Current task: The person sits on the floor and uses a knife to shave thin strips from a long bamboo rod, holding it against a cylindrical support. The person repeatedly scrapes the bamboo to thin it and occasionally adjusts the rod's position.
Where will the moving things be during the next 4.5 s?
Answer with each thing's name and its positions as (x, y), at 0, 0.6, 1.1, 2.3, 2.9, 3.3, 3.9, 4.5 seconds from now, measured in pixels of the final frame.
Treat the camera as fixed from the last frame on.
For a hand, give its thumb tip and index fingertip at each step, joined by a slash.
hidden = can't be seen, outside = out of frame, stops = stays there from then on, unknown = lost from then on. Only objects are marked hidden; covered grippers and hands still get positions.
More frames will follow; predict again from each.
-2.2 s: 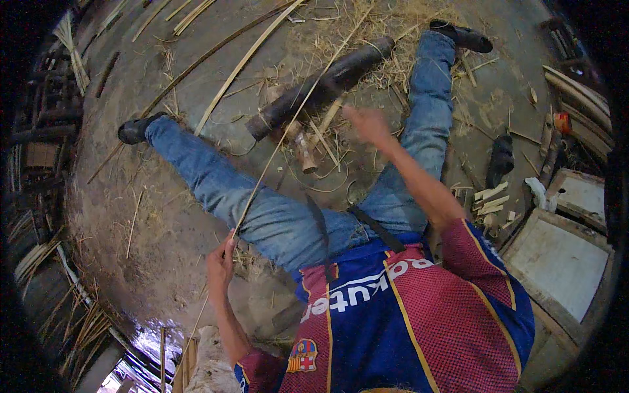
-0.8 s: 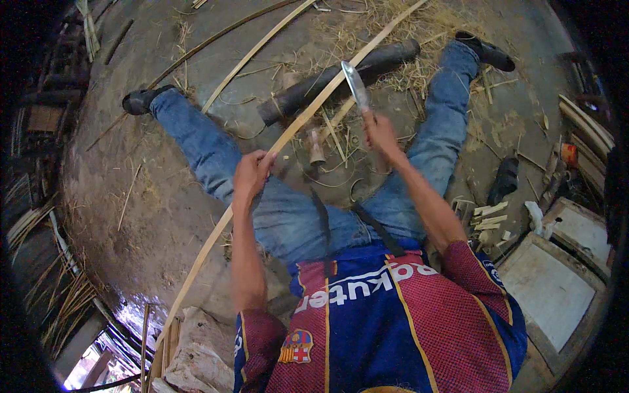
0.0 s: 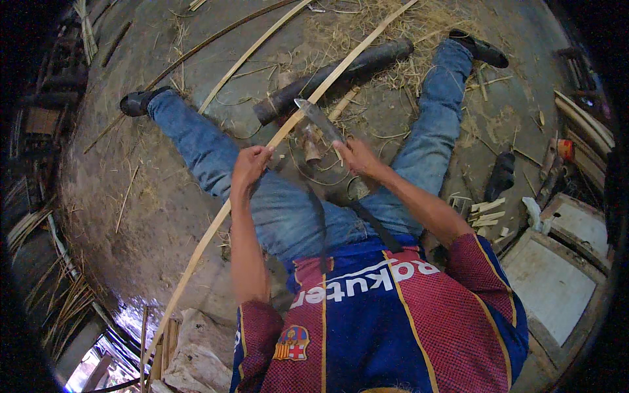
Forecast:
long pale bamboo strip: (275, 141) (277, 141) (275, 142) (282, 139) (276, 144) (278, 143) (287, 133) (281, 138)
large steel knife: (323, 124) (321, 125) (319, 127) (338, 101) (316, 129) (330, 117) (335, 109) (332, 112)
left hand: (272, 146)/(271, 160) (273, 148)/(271, 161) (272, 148)/(272, 161) (270, 152)/(265, 160) (270, 152)/(265, 161) (272, 153)/(267, 158) (284, 120)/(281, 123) (251, 112)/(245, 103)
right hand: (340, 136)/(347, 152) (335, 141)/(345, 155) (336, 140)/(342, 157) (342, 123)/(349, 139) (331, 141)/(341, 157) (333, 138)/(339, 156) (342, 128)/(347, 149) (338, 130)/(343, 147)

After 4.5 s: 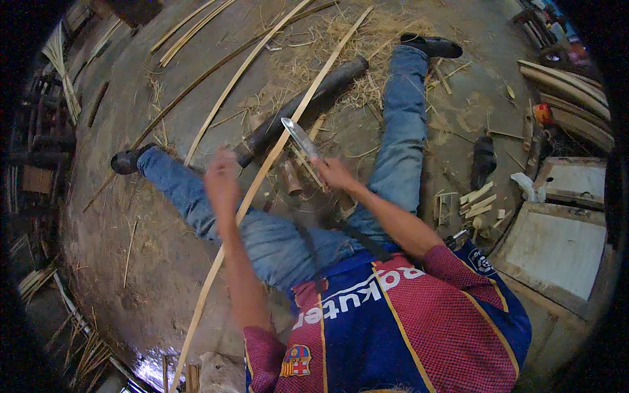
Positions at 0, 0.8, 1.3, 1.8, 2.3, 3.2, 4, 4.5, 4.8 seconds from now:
long pale bamboo strip: (260, 177) (246, 213) (245, 219) (245, 220) (246, 218) (246, 219) stops
large steel knife: (305, 143) (307, 130) (311, 122) (317, 120) (316, 121) (312, 127) (304, 143) (306, 129) (302, 137)
left hand: (229, 158)/(223, 150) (215, 291)/(205, 279) (273, 169)/(269, 181) (271, 171)/(266, 181) (271, 170)/(266, 181) (272, 170)/(265, 177) stops
right hand: (313, 159)/(321, 174) (317, 142)/(327, 157) (322, 134)/(331, 148) (330, 129)/(337, 141) (325, 138)/(336, 148) (323, 142)/(334, 154) (321, 147)/(334, 159) (322, 140)/(333, 152) (321, 142)/(331, 157)

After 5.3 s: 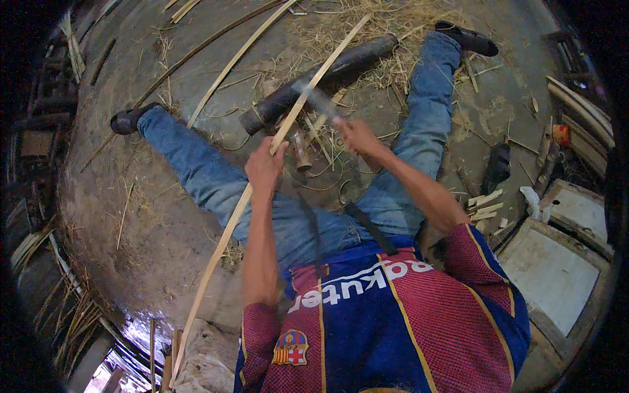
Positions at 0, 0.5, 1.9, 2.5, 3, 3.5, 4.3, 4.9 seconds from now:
long pale bamboo strip: (248, 193) (247, 194) (238, 212) (235, 214) (233, 215) (223, 234) (221, 231) (216, 233)
large steel knife: (322, 104) (323, 105) (315, 110) (300, 130) (367, 76) (350, 78) (326, 118) (358, 76)
left hand: (284, 143)/(274, 142) (285, 143)/(276, 139) (274, 154)/(271, 169) (274, 155)/(270, 153) (274, 157)/(269, 150) (255, 188)/(244, 175) (280, 145)/(275, 141) (275, 150)/(274, 149)
right hand: (336, 120)/(345, 137) (335, 128)/(343, 143) (335, 125)/(350, 133) (327, 140)/(344, 143) (358, 105)/(368, 115) (356, 94)/(369, 109) (347, 123)/(362, 123) (366, 90)/(379, 100)

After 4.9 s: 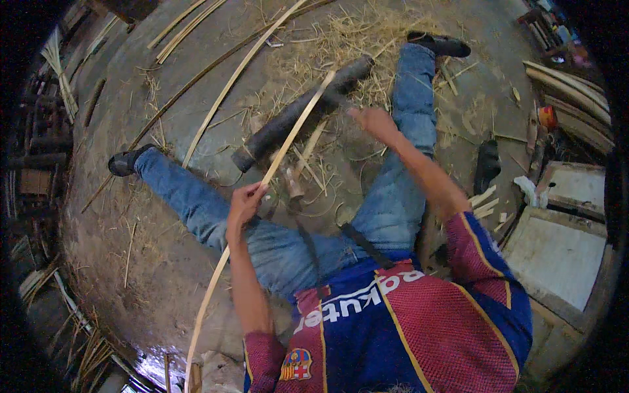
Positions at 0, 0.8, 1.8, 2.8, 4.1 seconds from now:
long pale bamboo strip: (220, 267) (223, 265) (223, 273) (221, 270) (226, 256)
large steel knife: (339, 100) (339, 99) (321, 116) (312, 131) (299, 153)
left hand: (268, 183)/(267, 182) (266, 190)/(258, 187) (264, 194)/(259, 191) (262, 187)/(255, 197) (243, 179)/(242, 183)
right hand: (348, 113)/(363, 120) (343, 128)/(355, 134) (346, 113)/(360, 118) (332, 139)/(342, 150) (316, 172)/(325, 180)

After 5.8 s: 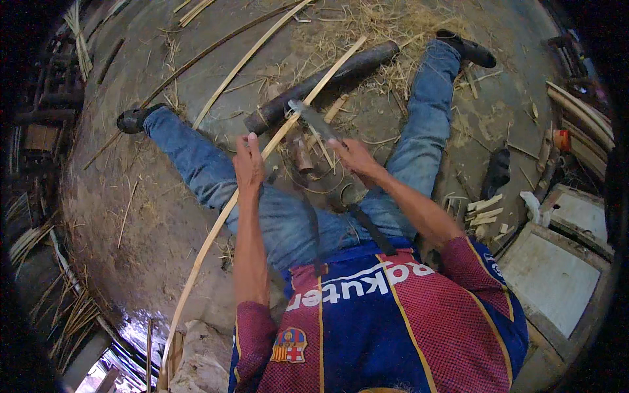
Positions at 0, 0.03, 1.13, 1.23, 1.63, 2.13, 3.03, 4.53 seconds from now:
long pale bamboo strip: (227, 211) (228, 210) (227, 205) (227, 207) (226, 209) (224, 214) (226, 212) (230, 197)
large steel knife: (316, 123) (327, 118) (326, 111) (331, 103) (306, 142) (345, 87) (312, 122) (340, 88)
left hand: (256, 135)/(251, 140) (255, 134)/(252, 140) (281, 138)/(273, 138) (279, 140)/(272, 141) (263, 128)/(267, 142) (264, 154)/(262, 169) (263, 151)/(258, 163) (265, 140)/(261, 153)
right hand: (330, 141)/(339, 157) (332, 140)/(340, 157) (344, 121)/(351, 139) (340, 126)/(345, 144) (326, 146)/(335, 158) (345, 106)/(352, 123) (329, 133)/(340, 150) (336, 111)/(345, 124)

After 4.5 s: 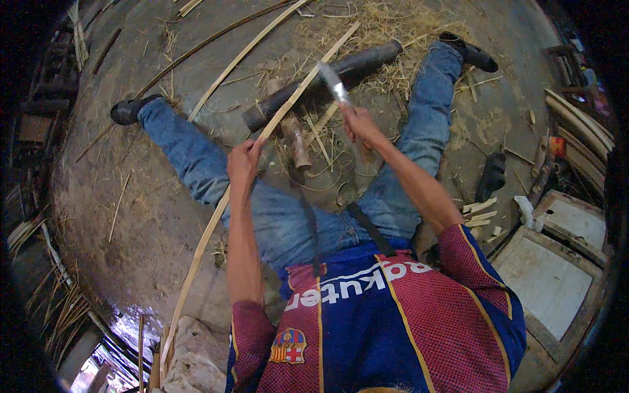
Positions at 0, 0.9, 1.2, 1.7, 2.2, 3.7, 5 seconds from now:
long pale bamboo strip: (225, 199) (222, 210) (244, 180) (237, 196) (236, 199) (223, 221) (210, 230)
large steel knife: (337, 89) (318, 108) (350, 77) (321, 107) (334, 97) (316, 107) (375, 76)
left hand: (261, 142)/(256, 155) (263, 141)/(259, 150) (285, 124)/(280, 117) (273, 150)/(267, 141) (271, 150)/(269, 144) (240, 184)/(242, 200) (272, 151)/(270, 146)
right hand: (333, 114)/(341, 126) (326, 132)/(332, 146) (356, 105)/(366, 96) (329, 125)/(341, 126) (339, 119)/(352, 119) (345, 109)/(360, 111) (367, 94)/(378, 111)

